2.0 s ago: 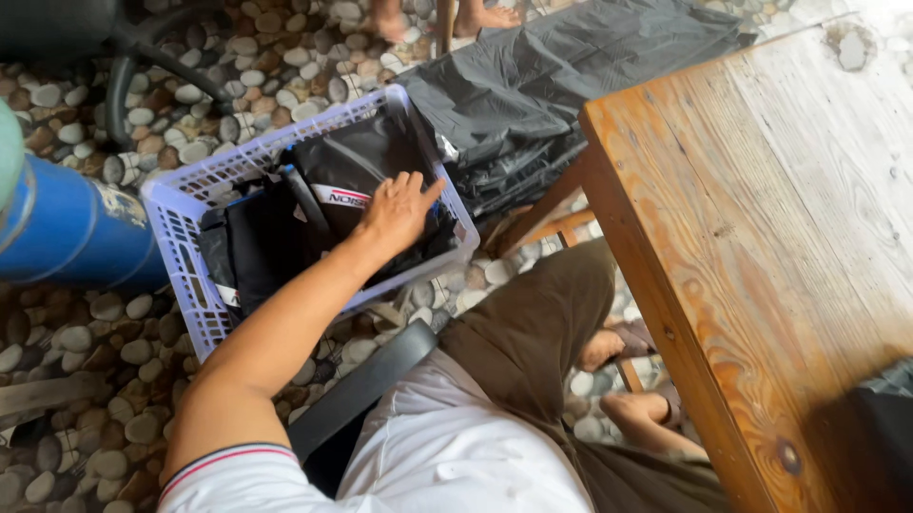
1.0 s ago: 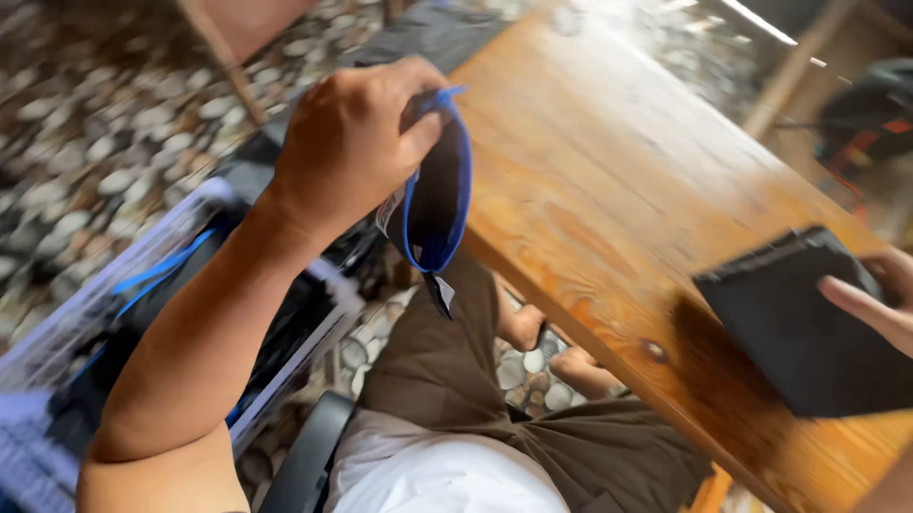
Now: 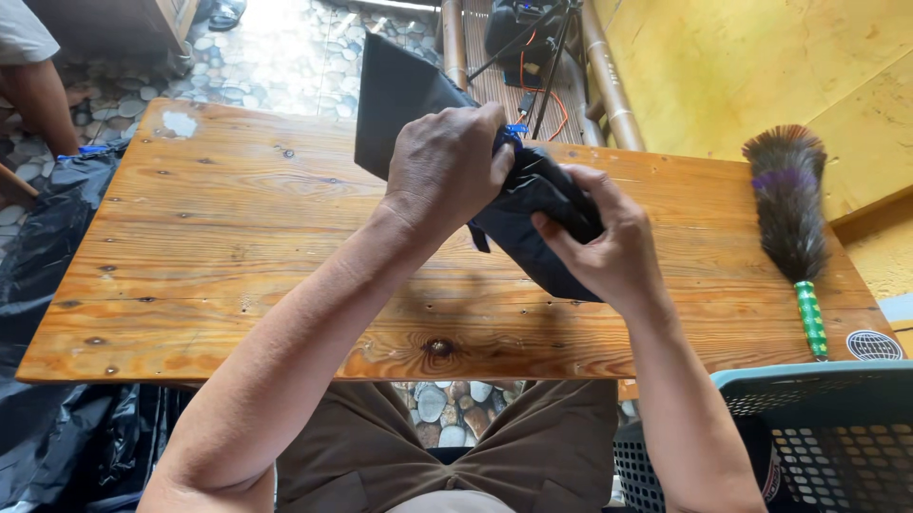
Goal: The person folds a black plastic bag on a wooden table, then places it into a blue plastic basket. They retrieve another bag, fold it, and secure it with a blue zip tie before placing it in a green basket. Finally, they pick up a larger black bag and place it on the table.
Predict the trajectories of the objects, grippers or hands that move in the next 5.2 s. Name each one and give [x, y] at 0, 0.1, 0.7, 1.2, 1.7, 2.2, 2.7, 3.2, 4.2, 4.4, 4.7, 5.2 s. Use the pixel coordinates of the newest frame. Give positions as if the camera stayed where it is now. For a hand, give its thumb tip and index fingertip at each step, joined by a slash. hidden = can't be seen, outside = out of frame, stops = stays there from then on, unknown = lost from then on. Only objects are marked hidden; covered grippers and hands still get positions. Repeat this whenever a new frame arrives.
black VISION pouch with blue zipper: [417, 121] [422, 106] [411, 85] [443, 82] [535, 102] [532, 117] [525, 196] [522, 202] [518, 212] [518, 215] [520, 215] [517, 197]
folded black plastic bag: [542, 228] [534, 224] [535, 227] [537, 243] [513, 234] [516, 245] hidden hidden hidden hidden hidden hidden
left hand: [504, 149]/[496, 134] [507, 151]/[500, 133] [502, 165]/[510, 144] [547, 196]/[564, 127] [499, 203]/[484, 162] [510, 227]/[483, 191] [503, 269]/[481, 225] [507, 255]/[489, 217] [503, 259]/[482, 228] [506, 259]/[487, 225] [504, 259]/[488, 225] [498, 240]/[481, 226]
right hand: [533, 222]/[557, 172] [523, 223]/[546, 172] [513, 212]/[544, 145] [528, 201]/[547, 156] [546, 201]/[568, 162] [559, 223]/[564, 170] [539, 272]/[544, 218] [533, 263]/[541, 207] [535, 247]/[551, 197] [534, 246]/[549, 202] [534, 245]/[547, 207] [535, 228]/[557, 180]

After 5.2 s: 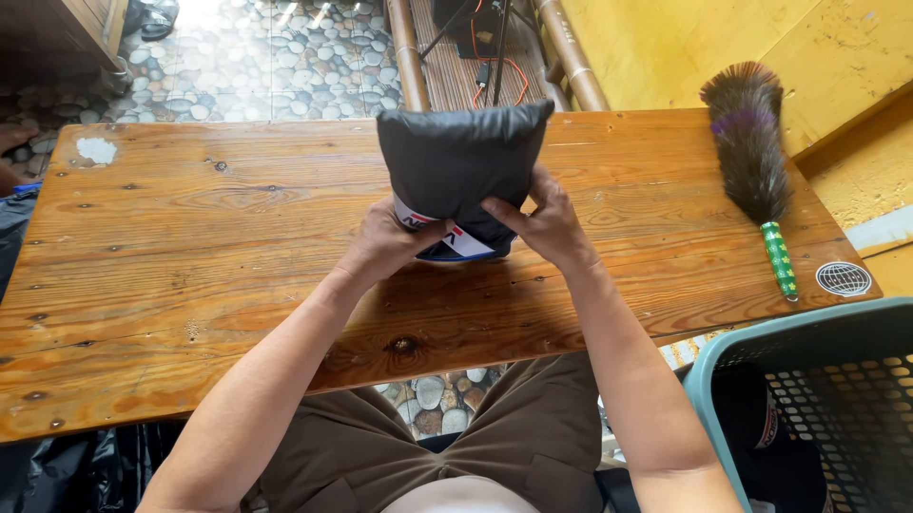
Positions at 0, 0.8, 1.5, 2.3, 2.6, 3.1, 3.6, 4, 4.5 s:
black VISION pouch with blue zipper: [461, 180] [438, 191] [481, 239] [474, 240] stops
left hand: [450, 227]/[432, 214] [464, 253]/[482, 250] [473, 214]/[470, 181] [459, 204]/[453, 195] [460, 203]/[451, 197] [450, 200]/[454, 175] [453, 198]/[447, 195] [452, 203]/[443, 203] [449, 203]/[451, 181]
right hand: [484, 209]/[500, 157] [478, 199]/[493, 164] [499, 221]/[489, 184] [483, 209]/[483, 171] [480, 209]/[487, 180] [487, 196]/[486, 193] [484, 204]/[489, 181] [481, 202]/[476, 183] [484, 193]/[480, 195]

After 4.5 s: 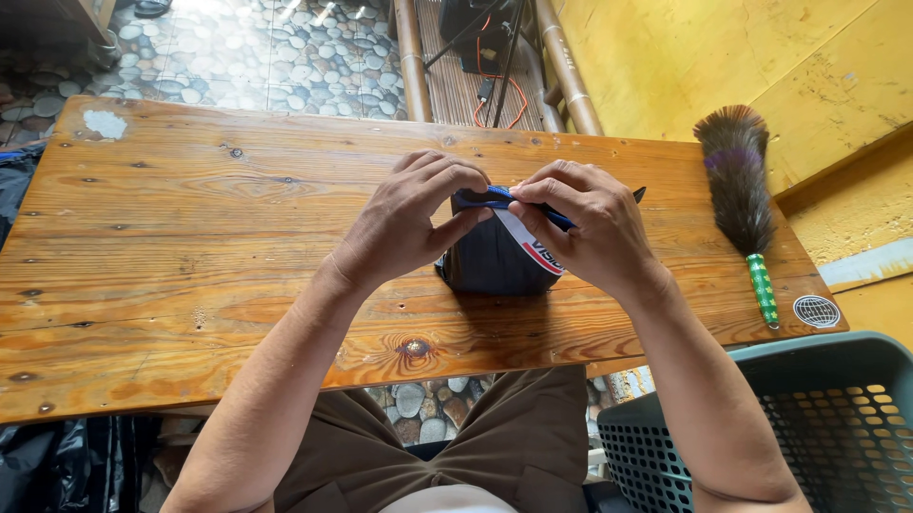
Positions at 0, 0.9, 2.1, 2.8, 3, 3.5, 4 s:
left hand: [483, 210]/[489, 189] [497, 209]/[502, 209] [497, 216]/[488, 209] [502, 212]/[493, 212] [498, 211]/[501, 199] [489, 211]/[483, 199] [495, 210]/[483, 206]

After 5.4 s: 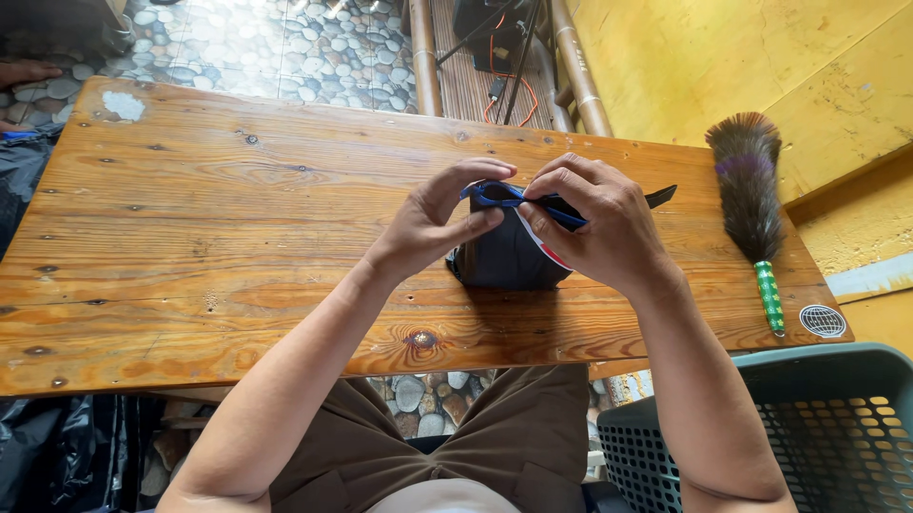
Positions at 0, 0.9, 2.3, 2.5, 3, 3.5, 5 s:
black VISION pouch with blue zipper: [511, 245] [509, 253] [507, 235] [511, 234] [532, 258] [534, 245] [526, 237]
left hand: [502, 217]/[507, 173] [498, 208]/[504, 190] [488, 196]/[494, 172] [482, 204]/[491, 186] [532, 245]/[538, 228] [522, 237]/[523, 223] [529, 218]/[526, 208]
right hand: [526, 206]/[525, 202] [468, 202]/[476, 196] [548, 229]/[547, 183] [551, 233]/[547, 193] [547, 241]/[545, 233] [554, 253]/[558, 211] [550, 226]/[552, 222]

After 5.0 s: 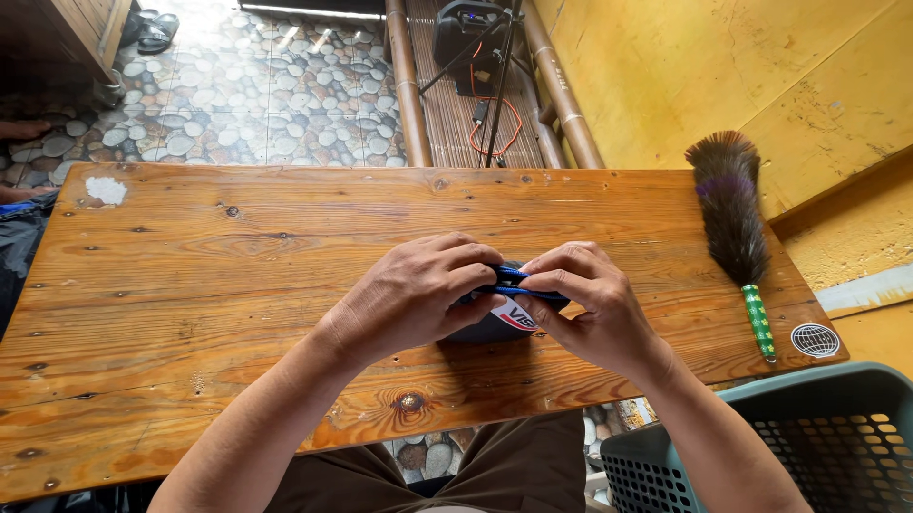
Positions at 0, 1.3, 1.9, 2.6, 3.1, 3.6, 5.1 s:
left hand: [497, 295]/[493, 286] [491, 287]/[490, 277] [473, 284]/[482, 257] [445, 268]/[451, 274] [463, 263]/[460, 276] [476, 265]/[464, 278] [508, 303]/[495, 263]
right hand: [521, 295]/[522, 292] [508, 284]/[508, 276] [503, 282]/[504, 269] [503, 279]/[504, 271] [503, 280]/[505, 270] [507, 281]/[502, 268] [526, 300]/[550, 257]

